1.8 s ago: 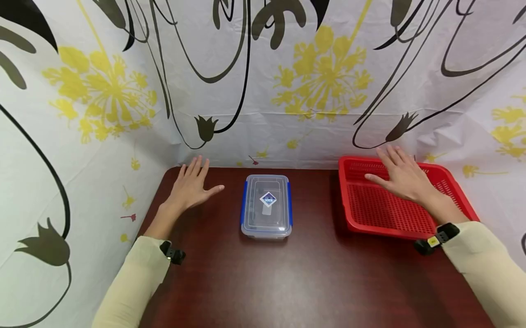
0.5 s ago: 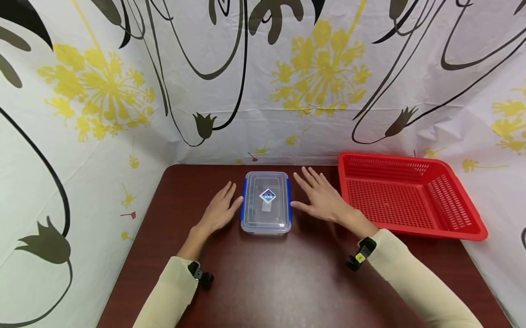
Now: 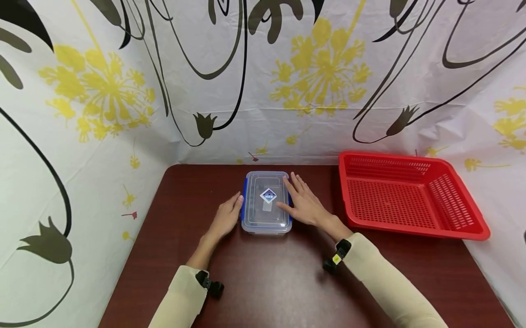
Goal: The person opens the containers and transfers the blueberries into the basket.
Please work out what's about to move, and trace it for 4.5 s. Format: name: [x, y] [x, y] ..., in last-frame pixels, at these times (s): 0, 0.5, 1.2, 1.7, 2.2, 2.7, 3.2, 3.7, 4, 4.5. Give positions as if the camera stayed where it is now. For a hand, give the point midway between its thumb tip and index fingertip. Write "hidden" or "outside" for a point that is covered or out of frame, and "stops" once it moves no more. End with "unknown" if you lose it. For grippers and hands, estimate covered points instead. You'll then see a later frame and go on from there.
left hand: [245, 194] [248, 193] [248, 193] [249, 193] [246, 196] [244, 194] [265, 189] [276, 192] [280, 197] unknown

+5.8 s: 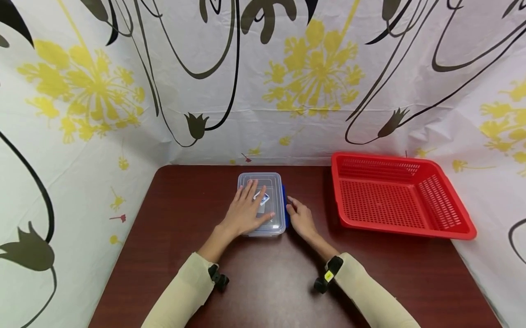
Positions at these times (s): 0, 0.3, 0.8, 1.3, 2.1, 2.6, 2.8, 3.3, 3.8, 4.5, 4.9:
clear plastic lid with blue diamond label: [261, 202] [261, 202] [261, 202] [261, 202] [260, 202] [251, 194] [241, 190] [213, 187] [197, 194] [189, 209] [192, 212]
left hand: [274, 200] [270, 197] [252, 201] [251, 214] [250, 213] [240, 204] [230, 201] [200, 199] [183, 205] [176, 218] [180, 221]
right hand: [292, 200] [292, 196] [286, 209] [283, 215] [281, 215] [273, 208] [263, 206] [234, 202] [214, 209] [203, 222] [205, 225]

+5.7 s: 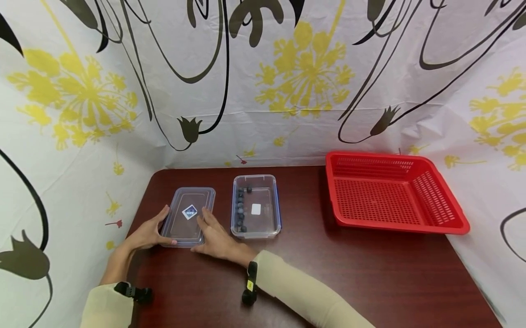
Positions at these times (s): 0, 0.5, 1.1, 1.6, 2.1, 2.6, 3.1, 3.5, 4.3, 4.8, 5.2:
blueberry: [243, 229] [243, 229] [243, 229] [243, 229] [243, 229] [244, 228] [245, 227] [258, 209] [343, 176] [356, 183] [356, 186]
left hand: [178, 224] [183, 212] [207, 206] [232, 207] [242, 210] stops
right hand: [199, 233] [211, 234] [249, 213] [255, 219] [250, 226] [249, 229] [250, 226] [263, 211] [348, 178] [362, 184] [364, 187]

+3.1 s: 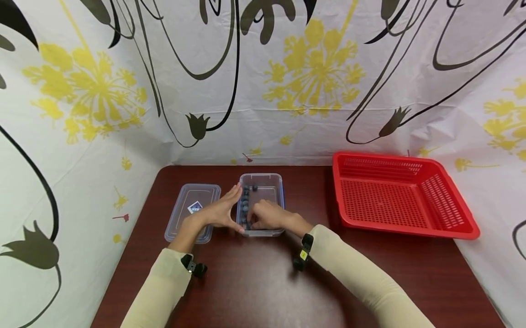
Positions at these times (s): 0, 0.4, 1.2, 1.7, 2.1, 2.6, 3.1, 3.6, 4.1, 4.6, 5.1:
blueberry: [250, 225] [264, 207] [350, 176] [363, 184] [363, 187] stops
right hand: [255, 224] [269, 209] [355, 179] [369, 186] [371, 188] [353, 172] [303, 178] [269, 201] [258, 224] [253, 229] [255, 224]

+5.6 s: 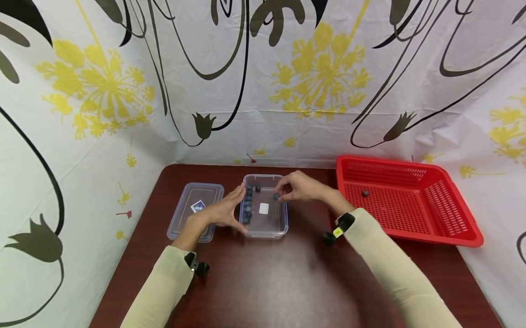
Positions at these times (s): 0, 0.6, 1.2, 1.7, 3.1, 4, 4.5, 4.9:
blueberry: [276, 196] [340, 172] [373, 188] [371, 193] stops
blueberry: [247, 220] [247, 220] [247, 220] [247, 220] [247, 220] [246, 222] [249, 220] [269, 201]
right hand: [283, 198] [345, 176] [379, 191] [380, 192] [275, 198] [253, 223] [254, 219] [276, 202]

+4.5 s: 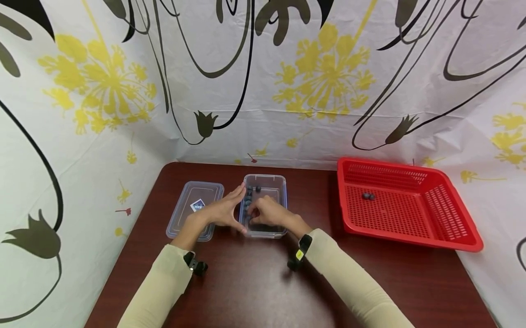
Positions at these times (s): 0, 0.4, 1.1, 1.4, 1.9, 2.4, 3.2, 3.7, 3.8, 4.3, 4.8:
blueberry: [250, 220] [271, 201] [350, 175] [374, 181] [379, 194] [381, 198] stops
right hand: [254, 219] [277, 203] [355, 180] [379, 184] [385, 198] [386, 196] [319, 179] [278, 197] [273, 201] [259, 214] [253, 218]

